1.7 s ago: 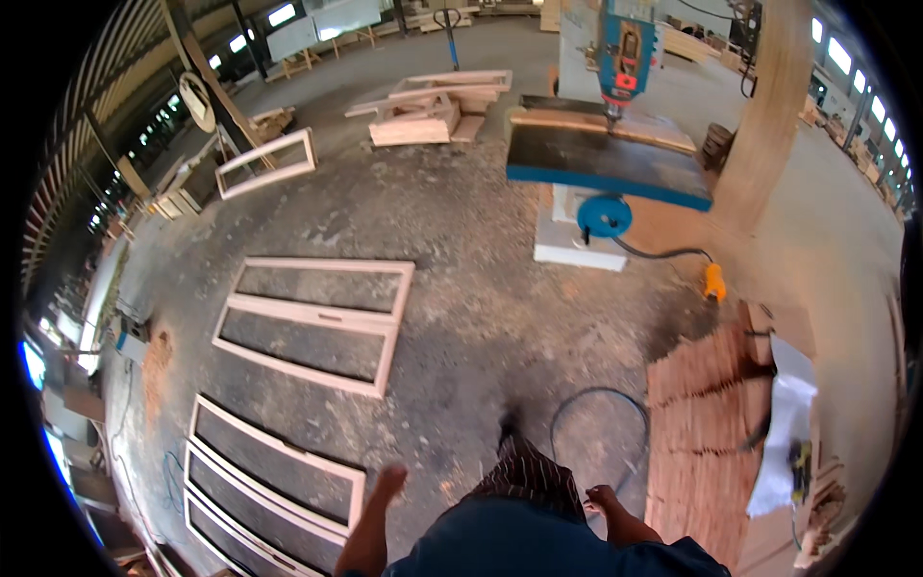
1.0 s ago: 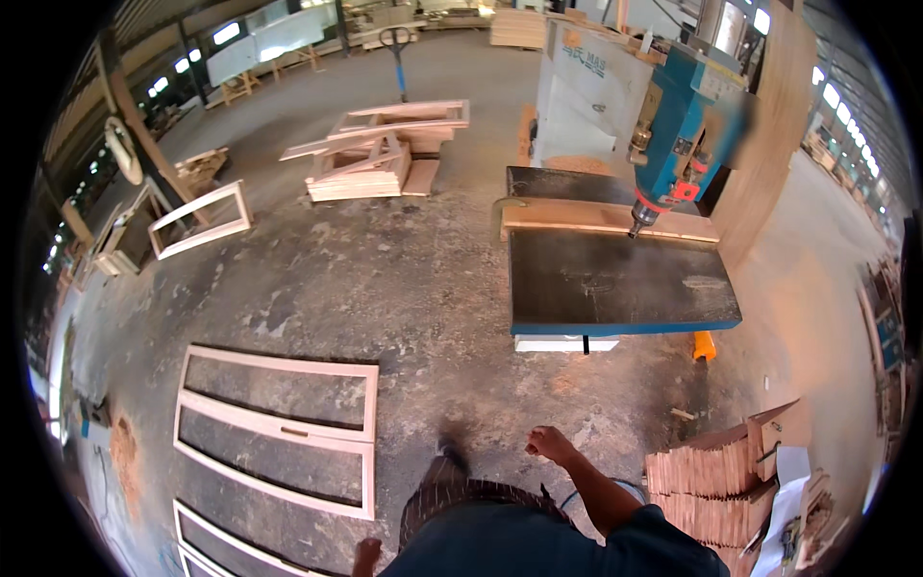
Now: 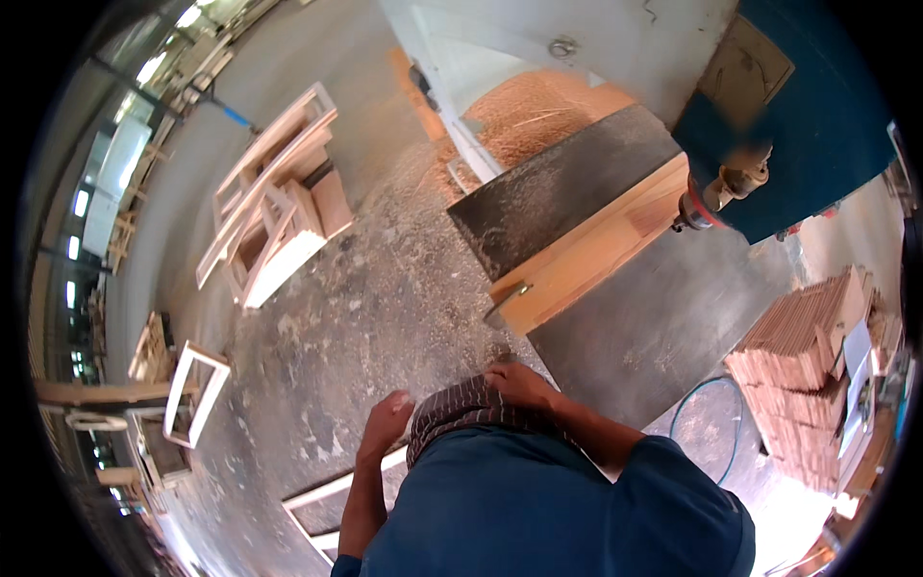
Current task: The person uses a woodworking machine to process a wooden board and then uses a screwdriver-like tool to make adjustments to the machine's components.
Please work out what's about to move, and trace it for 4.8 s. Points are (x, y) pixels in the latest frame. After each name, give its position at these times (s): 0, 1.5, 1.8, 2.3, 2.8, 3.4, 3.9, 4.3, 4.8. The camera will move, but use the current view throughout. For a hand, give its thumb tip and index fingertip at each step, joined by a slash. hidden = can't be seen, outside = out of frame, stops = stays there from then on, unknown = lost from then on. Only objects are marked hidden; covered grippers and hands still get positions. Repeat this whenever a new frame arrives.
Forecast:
left hand: (414, 404)/(409, 395) (528, 292)/(538, 291) (525, 291)/(536, 291) (523, 290)/(533, 289) (526, 291)/(536, 292) (531, 291)/(543, 295) (538, 297)/(552, 299) stops
right hand: (487, 377)/(490, 381) (516, 320)/(513, 317) (517, 319)/(513, 316) (518, 321)/(515, 317) (524, 318)/(522, 313) (554, 324)/(554, 317) (526, 324)/(529, 317) (541, 306)/(543, 297) (523, 304)/(526, 295)

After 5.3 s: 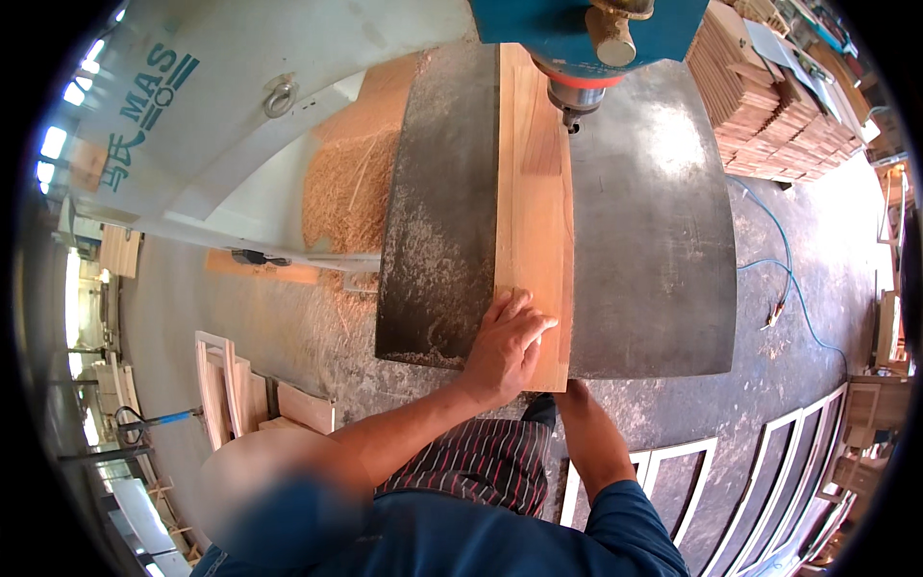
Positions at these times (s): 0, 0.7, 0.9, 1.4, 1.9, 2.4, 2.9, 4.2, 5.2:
left hand: (535, 335)/(549, 324) (537, 340)/(553, 322) (537, 336)/(551, 321) (536, 337)/(551, 324) (534, 336)/(547, 322) (532, 337)/(546, 322) (533, 335)/(545, 322) (496, 371)/(485, 366) (522, 371)/(525, 373)
right hand: (537, 325)/(529, 315) (538, 349)/(531, 335) (538, 317)/(530, 305) (540, 343)/(534, 328) (527, 357)/(523, 340) (535, 326)/(532, 312) (541, 357)/(530, 344) (471, 396)/(470, 380) (521, 413)/(520, 379)

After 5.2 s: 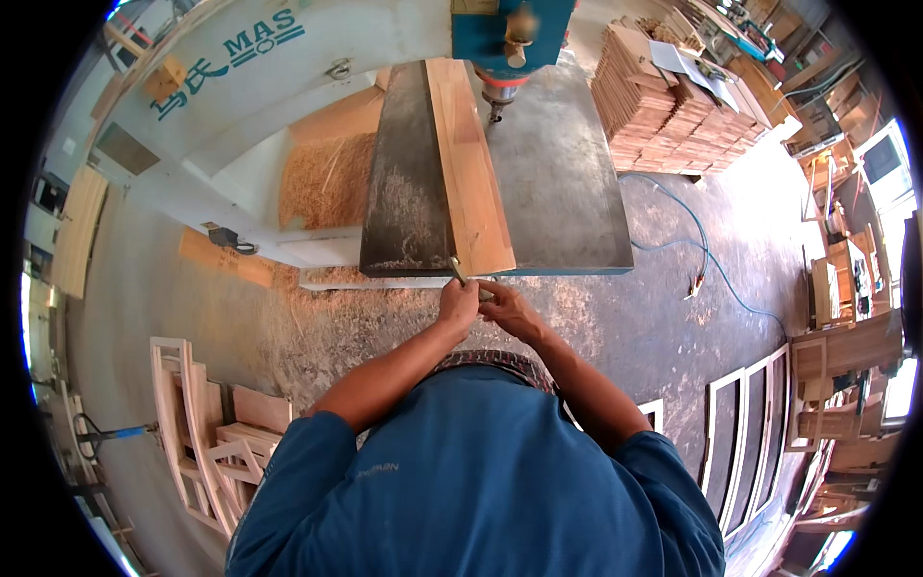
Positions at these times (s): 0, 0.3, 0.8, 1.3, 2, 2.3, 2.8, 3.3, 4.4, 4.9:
long wooden board: (467, 151) (467, 151) (467, 151) (473, 151) (474, 163) (503, 185) (579, 277) (653, 449) (709, 417) (743, 402)
metal C-clamp: (459, 273) (458, 273) (448, 274) (460, 280) (456, 283) (457, 290) (466, 291) (407, 334) hidden (696, 260)
left hand: (472, 280)/(473, 287) (473, 279)/(481, 281) (451, 288)/(451, 293) (465, 292)/(464, 296) (474, 294)/(480, 288) (465, 298)/(466, 299) (465, 305)/(464, 305) (404, 338)/(399, 340) (619, 312)/(611, 311) (698, 265)/(689, 264)
right hand: (475, 305)/(471, 283) (481, 302)/(476, 285) (452, 314)/(453, 294) (509, 260)/(503, 269) (522, 287)/(510, 276) (574, 333)/(563, 319) (672, 439)/(663, 423) outside (695, 440)/(691, 450) (731, 401)/(725, 410)

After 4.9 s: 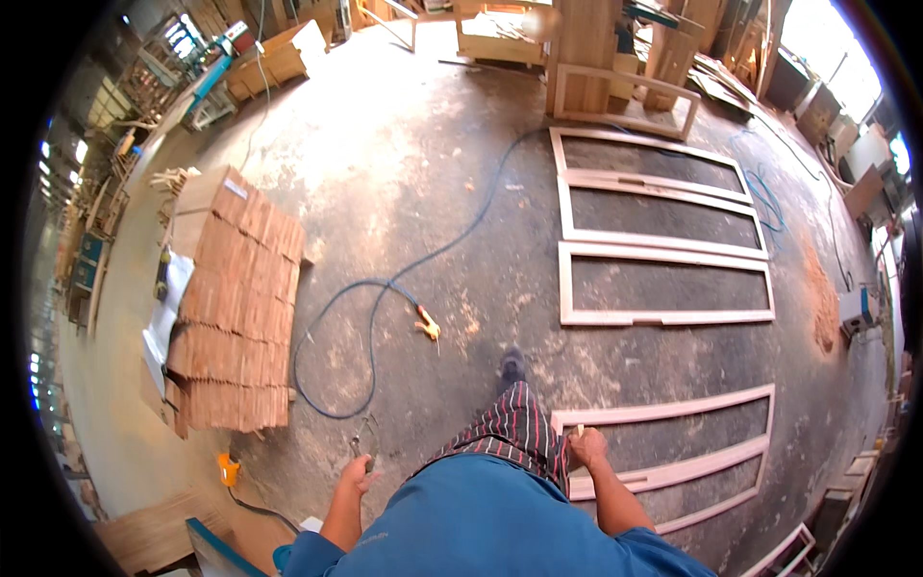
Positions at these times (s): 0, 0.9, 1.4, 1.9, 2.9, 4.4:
long wooden board: (580, 431) (535, 127) (515, 85) (504, 36) (499, 5) hidden
metal C-clamp: (363, 452) (393, 246) (383, 154) (408, 76) outside hidden
left hand: (368, 460)/(368, 459) (397, 243)/(399, 246) (378, 154)/(380, 161) (399, 119)/(400, 126) outside outside
right hand: (571, 437)/(580, 442) (561, 145)/(571, 149) (526, 82)/(532, 83) (521, 32)/(523, 32) (505, 3)/(504, 2) (451, 6)/(453, 11)

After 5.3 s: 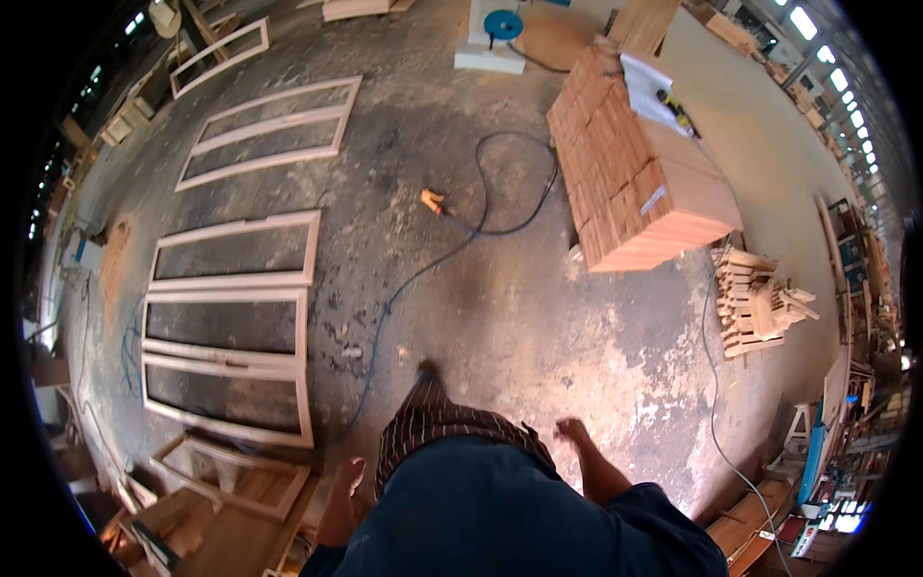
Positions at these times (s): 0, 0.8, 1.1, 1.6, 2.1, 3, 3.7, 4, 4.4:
orange air blow gun with blue hose: (433, 201) (433, 201) (433, 201) (433, 201) (433, 201) (423, 214) (427, 65) (451, 38) (479, 8)
left hand: (363, 461)/(365, 462) (335, 293)/(337, 301) (346, 204)/(348, 212) (373, 151)/(370, 159) (385, 173)/(381, 176) (385, 173)/(384, 171) (424, 54)/(430, 59) (449, 27)/(453, 32) (452, 3)/(453, 10)
right hand: (552, 422)/(552, 424) (517, 256)/(521, 266) (522, 160)/(519, 165) (515, 252)/(512, 259) (454, 209)/(454, 217) (432, 238)/(435, 242) (431, 82)/(434, 88) (450, 33)/(463, 24) outside/(482, 4)

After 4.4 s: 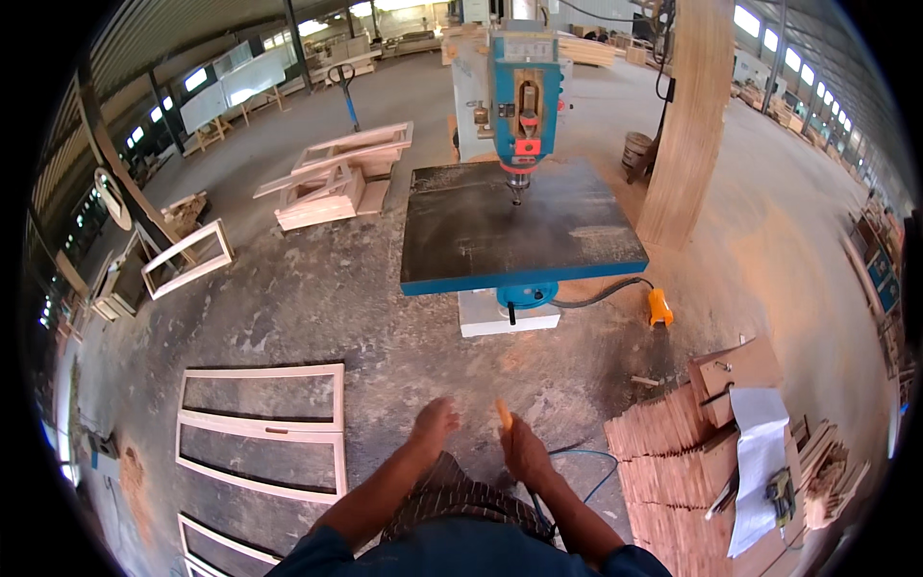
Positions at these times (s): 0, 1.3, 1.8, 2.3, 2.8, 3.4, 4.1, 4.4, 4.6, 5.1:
orange air blow gun with blue hose: (505, 415) (515, 257) (490, 258) (481, 244) (548, 266) (569, 278) (490, 269) (499, 268) (496, 266) (526, 275)
left hand: (445, 400)/(452, 402) (459, 258)/(456, 245) (459, 261)/(453, 244) (460, 258)/(451, 243) (457, 257)/(450, 244) (454, 257)/(448, 243) (410, 243)/(420, 244) (414, 241)/(422, 245) (416, 241)/(425, 244) (443, 243)/(446, 245)
right hand: (505, 430)/(511, 420) (511, 259)/(514, 261) (490, 251)/(501, 259) (480, 238)/(486, 243) (549, 271)/(553, 277) (569, 283)/(565, 288) (491, 263)/(493, 269) (500, 265)/(507, 270) (496, 263)/(505, 268) (525, 279)/(534, 287)

